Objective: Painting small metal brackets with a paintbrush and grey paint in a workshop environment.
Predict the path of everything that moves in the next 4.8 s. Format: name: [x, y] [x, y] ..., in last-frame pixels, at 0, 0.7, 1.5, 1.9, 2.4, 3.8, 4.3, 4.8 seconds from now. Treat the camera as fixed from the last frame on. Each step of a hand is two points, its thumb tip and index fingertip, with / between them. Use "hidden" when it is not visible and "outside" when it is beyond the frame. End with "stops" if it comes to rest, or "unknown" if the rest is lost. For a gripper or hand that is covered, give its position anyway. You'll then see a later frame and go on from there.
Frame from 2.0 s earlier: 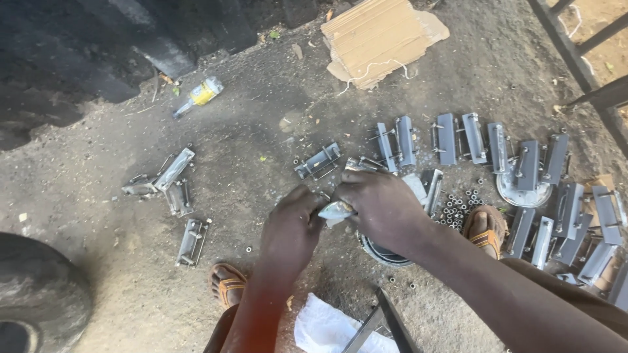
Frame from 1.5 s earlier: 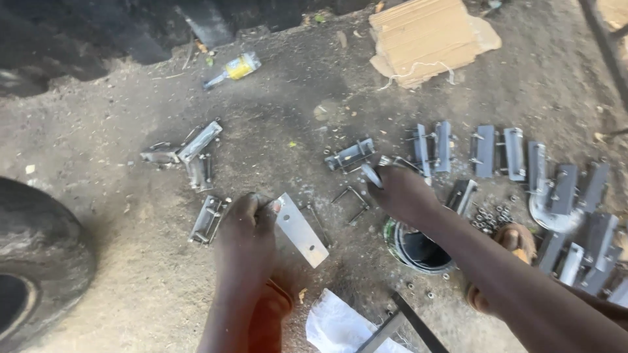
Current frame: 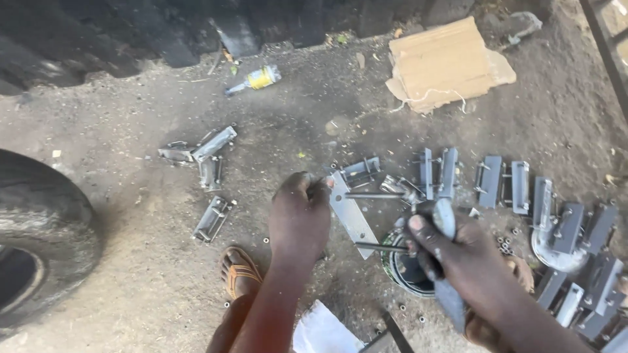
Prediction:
grey paint-covered paintbrush: [447, 260] [438, 220] [419, 222] [405, 228] [399, 224] [399, 206] [331, 224] [305, 240]
grey angle bracket with holes: [351, 215] [368, 211] [360, 216] [366, 218] [374, 228] [316, 229] [251, 237] [278, 232]
welded steel U-bolt: [392, 221] [392, 208] [377, 213] [372, 213] [370, 219] [312, 235] [254, 239] [282, 230]
left hand: [318, 183]/[325, 188] [331, 183]/[329, 202] [323, 187]/[324, 203] [328, 190]/[330, 205] [345, 195]/[337, 216] [289, 206]/[295, 207] [215, 215]/[224, 217] [254, 210]/[257, 228]
right hand: [415, 228]/[408, 233] [411, 217]/[405, 218] [395, 224]/[394, 235] [383, 228]/[382, 219] [376, 235]/[389, 222] [386, 207]/[388, 202] [317, 227]/[323, 221] [283, 249]/[297, 233]

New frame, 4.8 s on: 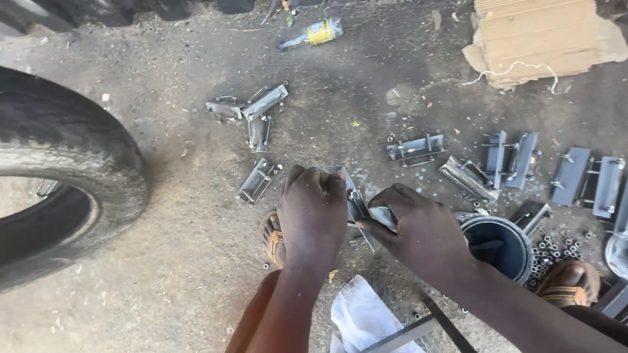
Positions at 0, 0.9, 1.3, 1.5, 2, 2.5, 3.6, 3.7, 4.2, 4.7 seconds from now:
grey paint-covered paintbrush: [384, 218] [402, 200] [425, 183] [429, 180] [431, 183] [445, 185] [483, 242] [477, 241] [500, 253] [536, 245]
grey angle bracket with holes: [355, 206] [385, 215] [391, 194] [392, 186] [391, 178] [400, 177] [470, 214] [472, 214] [464, 213] [471, 208]
welded steel U-bolt: [357, 204] [387, 207] [392, 202] [389, 195] [387, 190] [394, 190] [467, 217] [469, 217] [457, 216] [464, 208]
left hand: [330, 179]/[332, 198] [367, 176]/[362, 180] [351, 196]/[350, 205] [359, 187]/[369, 219] [353, 173]/[377, 208] [382, 167]/[364, 203] [463, 196]/[425, 234] [464, 195]/[427, 234] [465, 199]/[414, 222] [474, 186]/[426, 214]
right hand: [359, 224]/[373, 209] [399, 220]/[399, 212] [418, 205]/[421, 209] [427, 204]/[426, 205] [420, 208]/[421, 204] [436, 200]/[428, 190] [469, 244]/[466, 248] [466, 246]/[463, 253] [510, 253]/[507, 253] [557, 235]/[535, 235]

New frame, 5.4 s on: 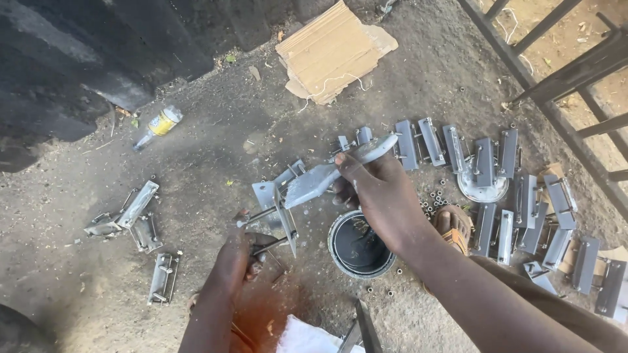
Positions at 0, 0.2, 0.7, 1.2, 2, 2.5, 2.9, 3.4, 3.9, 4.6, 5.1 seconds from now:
grey paint-covered paintbrush: [334, 172] [328, 175] [329, 160] [331, 166] [319, 168] [317, 204] [307, 218] [311, 214] [318, 209] [314, 195] [302, 211]
grey angle bracket with holes: [278, 211] [285, 214] [285, 218] [287, 215] [285, 215] [269, 239] [267, 240] [271, 241] [263, 237] [265, 240] [267, 242]
welded steel U-bolt: [274, 226] [280, 229] [279, 230] [281, 229] [278, 225] [278, 241] [275, 242] [276, 243] [269, 240] stops
left hand: [239, 213]/[273, 240] [246, 214]/[281, 247] [248, 225]/[280, 245] [252, 230]/[281, 243] [247, 225]/[278, 242] [276, 230]/[235, 245] [276, 230]/[235, 244] [278, 229]/[235, 243] [265, 229]/[225, 241] [262, 235]/[230, 250] [258, 237]/[240, 262]
right hand: [340, 158]/[340, 167] [334, 164]/[327, 179] [340, 144]/[329, 159] [343, 153]/[330, 165] [329, 156]/[313, 172] [309, 199]/[313, 208] [308, 217]/[312, 219] [313, 206]/[315, 211] [322, 205]/[320, 207] [330, 198]/[316, 196] [305, 224]/[296, 216]

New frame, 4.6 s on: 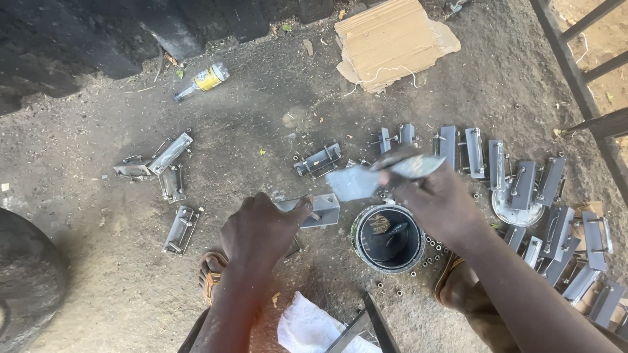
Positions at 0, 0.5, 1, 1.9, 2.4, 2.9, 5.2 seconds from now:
grey paint-covered paintbrush: [378, 176] [363, 189] [382, 161] [400, 160] [415, 244] outside [364, 166]
grey angle bracket with holes: [309, 212] [310, 214] [305, 203] [313, 255] outside [323, 295] [265, 172]
welded steel U-bolt: [313, 215] [313, 216] [306, 204] [311, 259] outside hidden [267, 190]
left hand: [310, 205]/[270, 214] [305, 206]/[278, 228] [312, 184]/[283, 218] [298, 255]/[281, 264] outside [307, 329]/[303, 312] [236, 177]/[269, 214]
right hand: [396, 181]/[378, 177] [365, 202]/[354, 192] [398, 165]/[393, 150] [409, 148]/[414, 169] unknown

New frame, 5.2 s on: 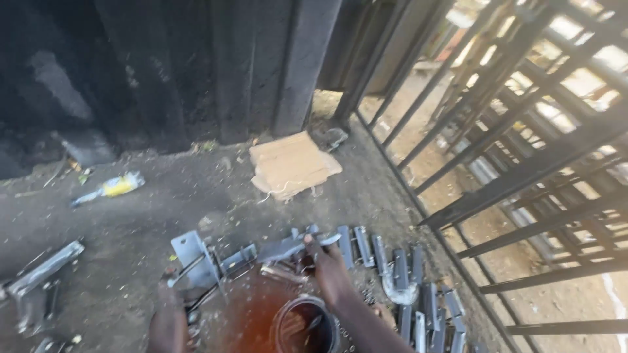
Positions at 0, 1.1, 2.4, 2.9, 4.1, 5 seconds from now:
grey paint-covered paintbrush: [296, 246] [292, 230] [293, 235] [285, 239] [315, 244] [221, 337]
grey angle bracket with holes: [198, 263] [188, 252] [231, 289] [230, 293] [214, 291] [131, 335]
welded steel U-bolt: [199, 281] [192, 272] [246, 291] [245, 295] [209, 297] outside
welded steel U-bolt: hidden hidden hidden hidden [229, 332] [207, 343]
left hand: [168, 269]/[198, 309] [155, 270]/[205, 274] [175, 282]/[226, 296] [184, 277]/[232, 293] [188, 286]/[184, 324] [73, 338]/outside
right hand: [310, 233]/[293, 241] [314, 243]/[309, 235] [313, 227]/[315, 226] [306, 233]/[299, 231] [311, 227]/[302, 233] [218, 347]/[227, 342]

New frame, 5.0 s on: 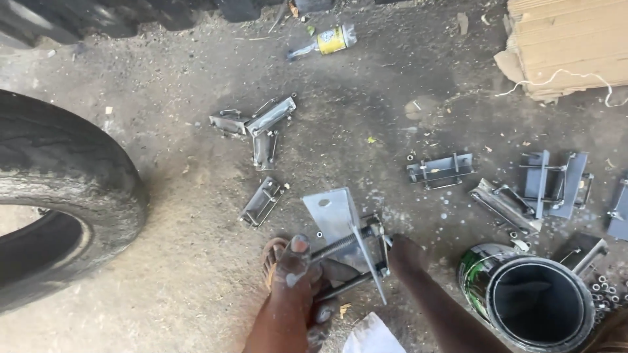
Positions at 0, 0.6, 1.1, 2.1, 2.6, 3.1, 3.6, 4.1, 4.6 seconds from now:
grey paint-covered paintbrush: [389, 241] outside outside outside outside outside outside outside [627, 315]
grey angle bracket with holes: [345, 238] [477, 270] [454, 243] [427, 320] [459, 344] outside outside outside outside
welded steel U-bolt: [348, 265] [465, 275] [452, 251] [442, 346] outside outside outside outside outside
welded steel U-bolt: [378, 243] outside outside outside outside outside outside outside [590, 324]
left hand: [296, 220]/[332, 251] [473, 263]/[420, 254] [399, 200]/[439, 266] outside unknown
right hand: [385, 249]/[393, 247] [625, 287]/[618, 248] outside/[619, 255] outside/[618, 299] outside/[583, 295] outside/[615, 343] outside outside [592, 317]/[557, 344]

